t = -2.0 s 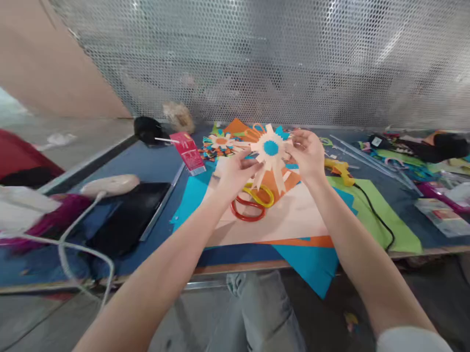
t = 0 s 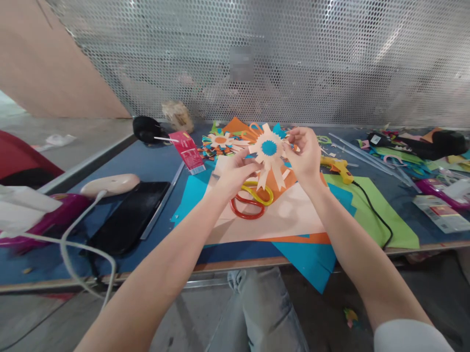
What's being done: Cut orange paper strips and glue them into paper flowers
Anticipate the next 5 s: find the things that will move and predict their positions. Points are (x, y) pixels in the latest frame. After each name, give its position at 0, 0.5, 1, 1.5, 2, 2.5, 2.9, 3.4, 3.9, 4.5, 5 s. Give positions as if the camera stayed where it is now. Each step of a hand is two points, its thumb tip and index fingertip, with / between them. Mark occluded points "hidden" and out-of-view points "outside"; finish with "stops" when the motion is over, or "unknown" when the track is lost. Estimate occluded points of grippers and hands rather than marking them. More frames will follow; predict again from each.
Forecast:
peach paper flower with blue center: (269, 148) (263, 148) (258, 144) (257, 144) (259, 146) (259, 146) (260, 150) (265, 160) (268, 153) stops
left hand: (264, 167)/(263, 155) (266, 162)/(257, 156) (263, 158)/(255, 148) (262, 158)/(255, 147) (263, 159)/(256, 153) (259, 155)/(248, 144) (255, 157)/(248, 141) (255, 162)/(252, 147) (263, 163)/(247, 134) (262, 161)/(249, 144) (263, 162)/(249, 145)
right hand: (282, 142)/(291, 134) (275, 144)/(288, 126) (263, 158)/(273, 137) (262, 159)/(272, 139) (262, 159)/(273, 143) (264, 158)/(274, 146) (268, 153)/(272, 136) (275, 158)/(267, 144) (266, 159)/(272, 139) (265, 161)/(274, 142) (265, 159)/(275, 142)

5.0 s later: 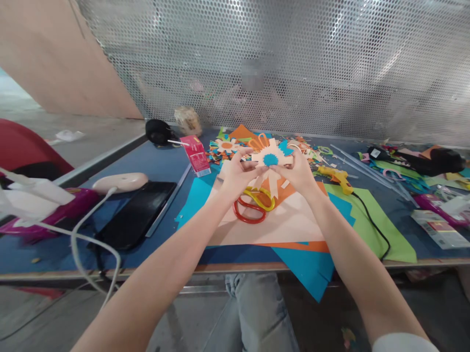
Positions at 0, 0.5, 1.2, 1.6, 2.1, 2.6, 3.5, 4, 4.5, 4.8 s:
peach paper flower with blue center: (270, 160) (268, 158) (291, 145) (282, 146) (288, 144) (285, 147) (272, 150) (276, 174) (273, 165) (267, 155)
left hand: (267, 169)/(255, 153) (264, 166)/(252, 151) (264, 168)/(251, 149) (263, 172)/(260, 158) (266, 182)/(268, 170) (266, 174)/(265, 169) (268, 164)/(260, 169) (258, 167)/(265, 167) (264, 172)/(268, 161) (265, 163)/(255, 151)
right hand: (269, 167)/(279, 151) (267, 167)/(277, 156) (288, 153)/(295, 146) (280, 158)/(287, 147) (284, 155)/(292, 146) (281, 158)/(287, 150) (271, 166)/(278, 152) (283, 160)/(282, 152) (275, 167)/(278, 153) (272, 167)/(279, 154)

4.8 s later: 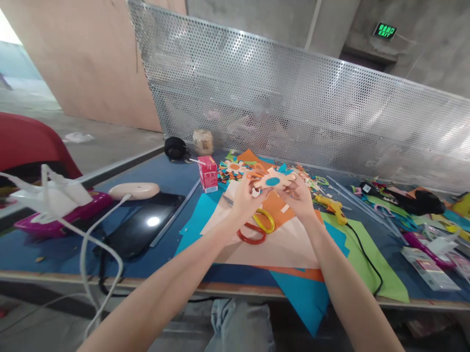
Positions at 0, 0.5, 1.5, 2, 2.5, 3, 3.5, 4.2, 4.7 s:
peach paper flower with blue center: (272, 182) (273, 183) (269, 179) (272, 180) (276, 181) (280, 179) (281, 174) (274, 178) (272, 178)
left hand: (271, 188)/(263, 177) (271, 189)/(262, 178) (271, 189)/(257, 177) (269, 187)/(258, 177) (261, 185)/(255, 176) (261, 185)/(261, 186) (262, 188)/(262, 182) (269, 194)/(268, 191) (265, 185)/(266, 184)

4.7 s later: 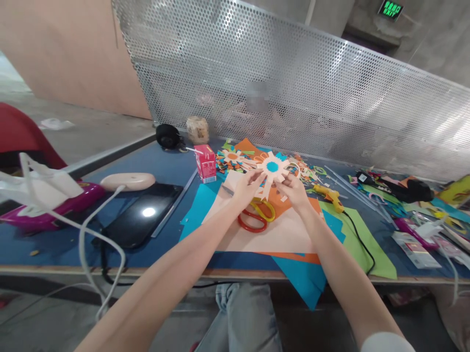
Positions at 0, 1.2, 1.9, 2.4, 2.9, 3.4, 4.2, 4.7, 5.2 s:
peach paper flower with blue center: (272, 167) (279, 171) (283, 171) (279, 171) (277, 173) (281, 173) (285, 169) (280, 169) (277, 169)
left hand: (265, 174)/(266, 173) (272, 181)/(272, 177) (274, 184)/(273, 182) (273, 188)/(273, 189) (274, 184)/(270, 186) (277, 191)/(272, 191) (275, 187)/(274, 187) (274, 185)/(273, 186) (273, 183)/(268, 176)
right hand: (274, 182)/(275, 174) (282, 178)/(290, 172) (283, 176)/(290, 173) (281, 177)/(287, 173) (279, 179)/(283, 173) (279, 179)/(284, 174) (283, 176)/(291, 174) (283, 177)/(286, 174) (279, 177)/(278, 178)

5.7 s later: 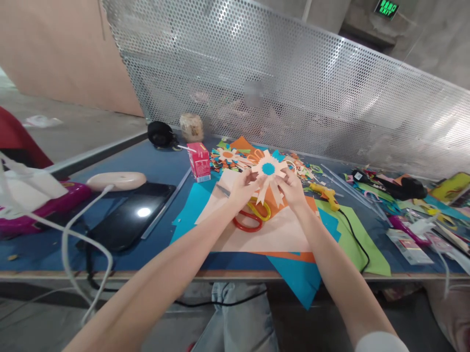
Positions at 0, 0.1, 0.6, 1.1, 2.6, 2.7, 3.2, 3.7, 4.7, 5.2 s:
peach paper flower with blue center: (268, 169) (267, 169) (265, 170) (265, 171) (270, 174) (274, 170) (295, 164) (277, 170) (273, 186) (295, 169)
left hand: (266, 177)/(262, 177) (267, 176)/(260, 177) (268, 178)/(261, 178) (267, 177)/(259, 174) (266, 180)/(261, 172) (264, 177)/(261, 171) (263, 182)/(264, 182) (268, 185)/(265, 183) (260, 158)/(261, 154) (275, 183)/(275, 173)
right hand: (274, 177)/(277, 173) (273, 177)/(276, 171) (273, 180)/(278, 171) (273, 179)/(276, 173) (272, 180)/(277, 178) (275, 178)/(281, 178) (292, 171)/(298, 170) (278, 177)/(281, 175) (276, 190)/(277, 180) (295, 173)/(302, 165)

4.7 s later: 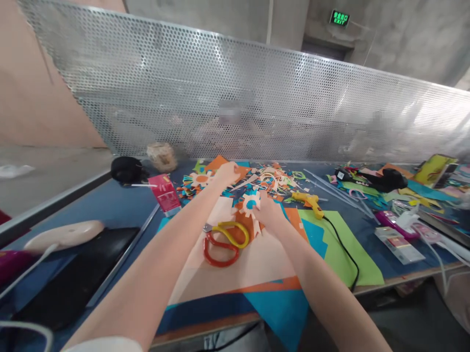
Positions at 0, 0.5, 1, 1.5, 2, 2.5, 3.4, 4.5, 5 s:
peach paper flower with blue center: (251, 204) (270, 183) (275, 187) (249, 219) (254, 228) stops
small orange paper sheet: (243, 217) (243, 217) (243, 217) (243, 217) (243, 217) (243, 217) (248, 180) (208, 188) (208, 193)
left hand: (237, 175)/(238, 170) (256, 199)/(255, 188) unknown
right hand: (256, 207)/(256, 196) (272, 186)/(278, 177) (277, 188)/(281, 178) (256, 204)/(255, 207) (263, 204)/(259, 202) (281, 167)/(277, 167) (272, 175)/(269, 172) (254, 203)/(252, 203) (219, 241)/(225, 239)

